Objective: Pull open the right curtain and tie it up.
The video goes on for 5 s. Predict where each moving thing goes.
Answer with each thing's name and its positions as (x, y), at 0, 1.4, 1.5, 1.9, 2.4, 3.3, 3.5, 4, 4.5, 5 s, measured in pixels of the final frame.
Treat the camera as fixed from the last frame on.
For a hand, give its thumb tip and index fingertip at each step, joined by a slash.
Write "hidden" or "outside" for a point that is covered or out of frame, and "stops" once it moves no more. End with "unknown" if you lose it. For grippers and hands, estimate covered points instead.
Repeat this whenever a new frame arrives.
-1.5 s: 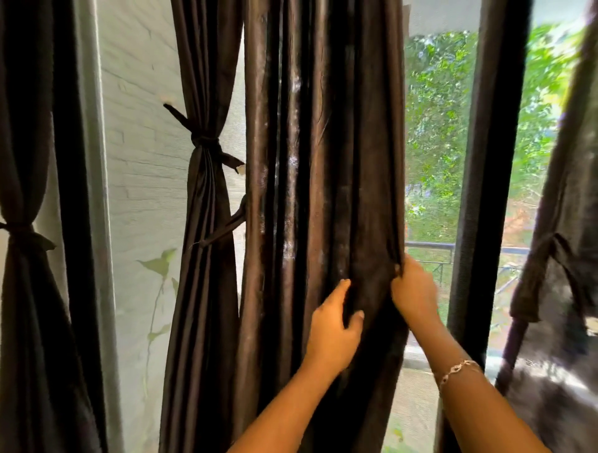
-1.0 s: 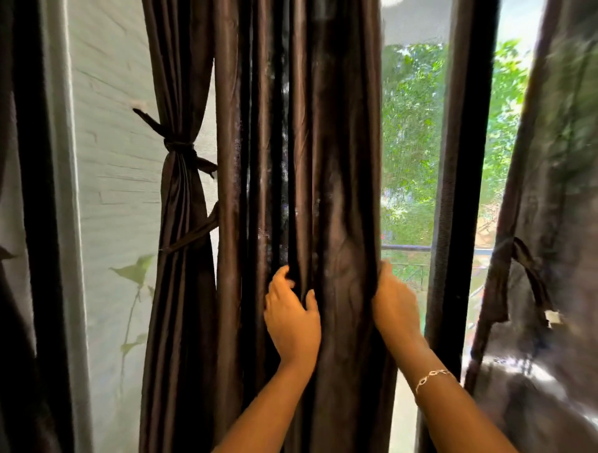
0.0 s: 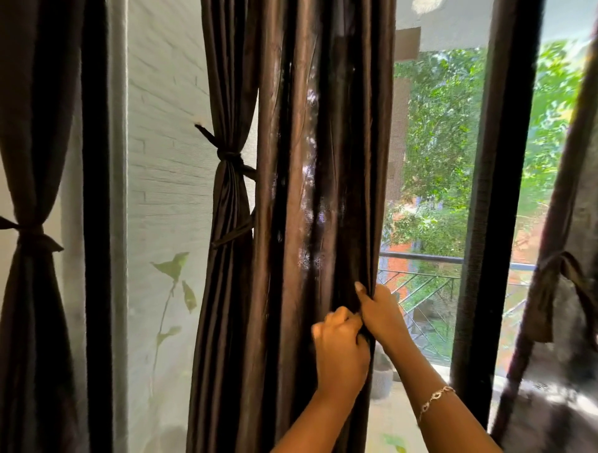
dark brown curtain: (318, 238) (327, 232) (330, 233) (327, 234) (321, 199) (299, 191) (297, 199) (306, 198) (293, 200) (293, 200)
dark brown fabric tieback: (238, 231) (238, 231) (238, 231) (238, 231) (277, 213) (224, 200) (221, 202) (251, 209) (282, 219) (267, 217)
left hand: (354, 329)/(362, 322) (298, 315)/(298, 283) (319, 321)/(317, 287) (329, 332)/(331, 290) (349, 234)/(301, 213) (286, 235)/(277, 209) (271, 232)/(262, 207) (311, 224)/(304, 213) (291, 231)/(292, 229) (284, 230)/(287, 236)
right hand: (355, 282)/(350, 295) (347, 273)/(342, 276) (340, 272)/(335, 279) (324, 274)/(319, 285) (321, 290)/(314, 298) (300, 190)/(289, 191) (298, 226)/(294, 215) (303, 255)/(298, 264) (326, 241)/(333, 203) (316, 229)/(319, 242)

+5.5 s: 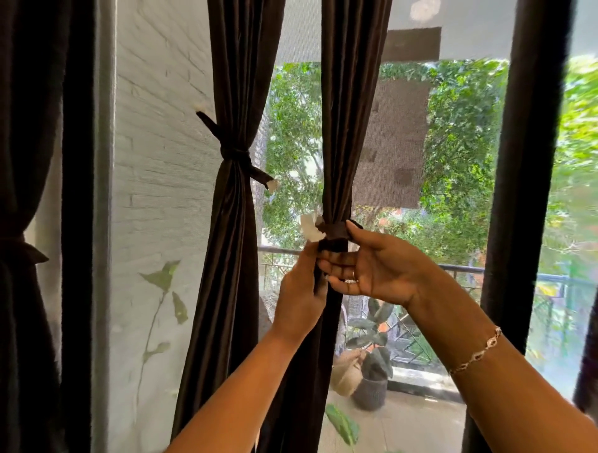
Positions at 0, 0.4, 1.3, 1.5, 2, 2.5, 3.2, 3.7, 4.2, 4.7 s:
dark brown curtain: (337, 201) (338, 197) (348, 184) (352, 180) (345, 189) (326, 180) (324, 198) (332, 192) (347, 199) (360, 209)
dark brown fabric tieback: (335, 230) (328, 228) (350, 229) (353, 227) (350, 221) (336, 211) (335, 225) (333, 231) (348, 237) (355, 240)
left hand: (325, 272)/(326, 231) (323, 271)/(331, 235) (352, 229)/(361, 221) (360, 230)/(364, 220) (338, 221)/(345, 219) (323, 241)/(325, 213) (336, 233)/(335, 222) (334, 235)/(338, 222) (344, 237)/(350, 224) (340, 238)/(343, 230)
right hand: (342, 224)/(321, 235) (330, 221)/(322, 235) (345, 243)/(333, 248) (337, 272)/(330, 254) (359, 207)/(354, 205) (327, 185)/(333, 188) (334, 182)/(335, 199) (363, 232)/(359, 225) (344, 249)/(353, 250) (369, 236)/(378, 251)

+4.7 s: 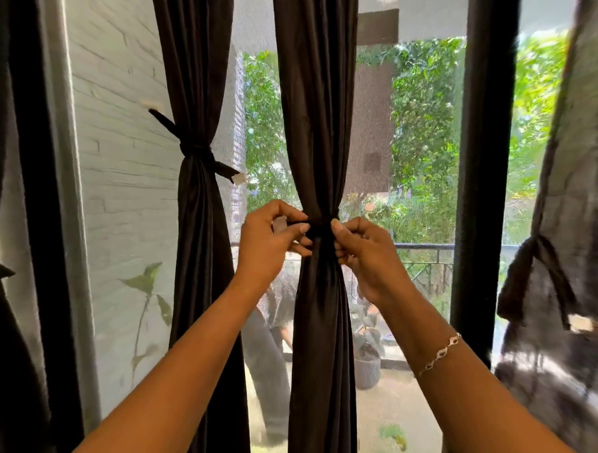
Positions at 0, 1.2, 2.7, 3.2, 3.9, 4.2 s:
dark brown curtain: (320, 196) (313, 200) outside outside outside (493, 32)
dark brown fabric tieback: (320, 227) (488, 226) stops
left hand: (303, 227)/(304, 219) (331, 283)/(300, 258) (474, 11)/outside (565, 16)/outside (536, 53)/outside (534, 112)/(517, 39)
right hand: (331, 222)/(340, 236) (314, 261)/(322, 256) outside outside outside (541, 4)/(555, 7)

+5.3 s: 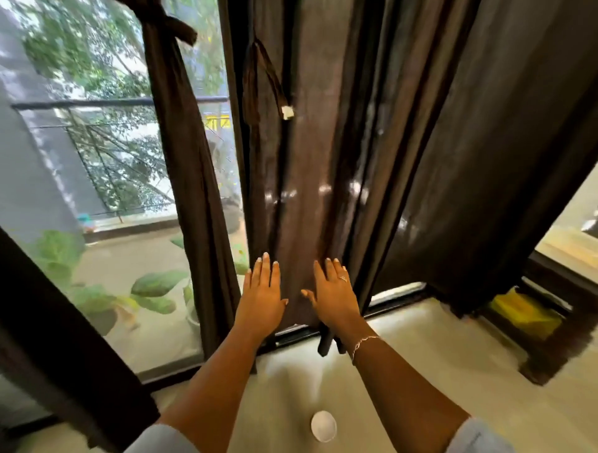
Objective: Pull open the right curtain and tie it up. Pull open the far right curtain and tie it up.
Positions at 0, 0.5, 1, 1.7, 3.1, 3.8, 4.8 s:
dark brown curtain: (355, 131) (355, 131) (355, 131) (355, 131) outside outside outside
left hand: (288, 295)/(274, 257) (399, 310)/(386, 272) (400, 276)/(388, 242) (369, 86)/(370, 42) outside outside outside
right hand: (303, 287)/(317, 257) (408, 304)/(417, 276) (406, 274)/(414, 248) (368, 83)/(379, 53) outside outside outside

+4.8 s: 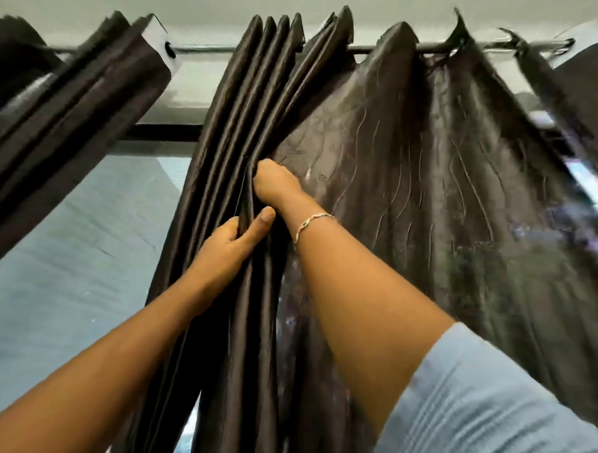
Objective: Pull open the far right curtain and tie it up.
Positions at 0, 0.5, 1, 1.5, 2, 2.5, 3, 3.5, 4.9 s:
dark brown curtain: (392, 234) (420, 263) (430, 258) (348, 207) (353, 264) (375, 289) (306, 292) (247, 256) outside
left hand: (283, 204)/(274, 236) (342, 240)/(316, 233) (355, 239)/(340, 245) (310, 253)/(294, 238) (323, 257)/(311, 240) (337, 260)/(325, 250) (311, 262)/(273, 231) (272, 267)/(248, 233) outside
right hand: (262, 178)/(258, 179) (423, 182)/(440, 165) (410, 209)/(422, 207) (278, 185)/(275, 183) (312, 172)/(326, 181) (426, 190)/(432, 181) (337, 191)/(334, 188) (259, 177)/(262, 178) outside

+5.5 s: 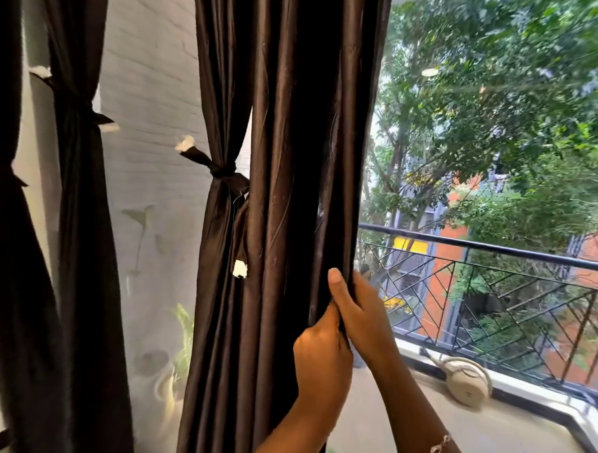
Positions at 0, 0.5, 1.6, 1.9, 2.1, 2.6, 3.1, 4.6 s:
dark brown curtain: (304, 215) (310, 216) (315, 213) (321, 212) (307, 211) (305, 210) (311, 210) (328, 207)
left hand: (342, 317)/(342, 295) (273, 269)/(245, 258) (275, 262)/(254, 244) (289, 279)/(288, 276) (310, 291)/(314, 295) (278, 272)/(267, 255) (261, 258)/(264, 249) (328, 249)/(312, 218)
right hand: (328, 270)/(324, 285) (361, 273)/(356, 274) (347, 276)/(345, 283) (348, 277)/(343, 289) (323, 272)/(316, 291) (328, 266)/(325, 275) (330, 268)/(327, 277) (307, 268)/(304, 283)

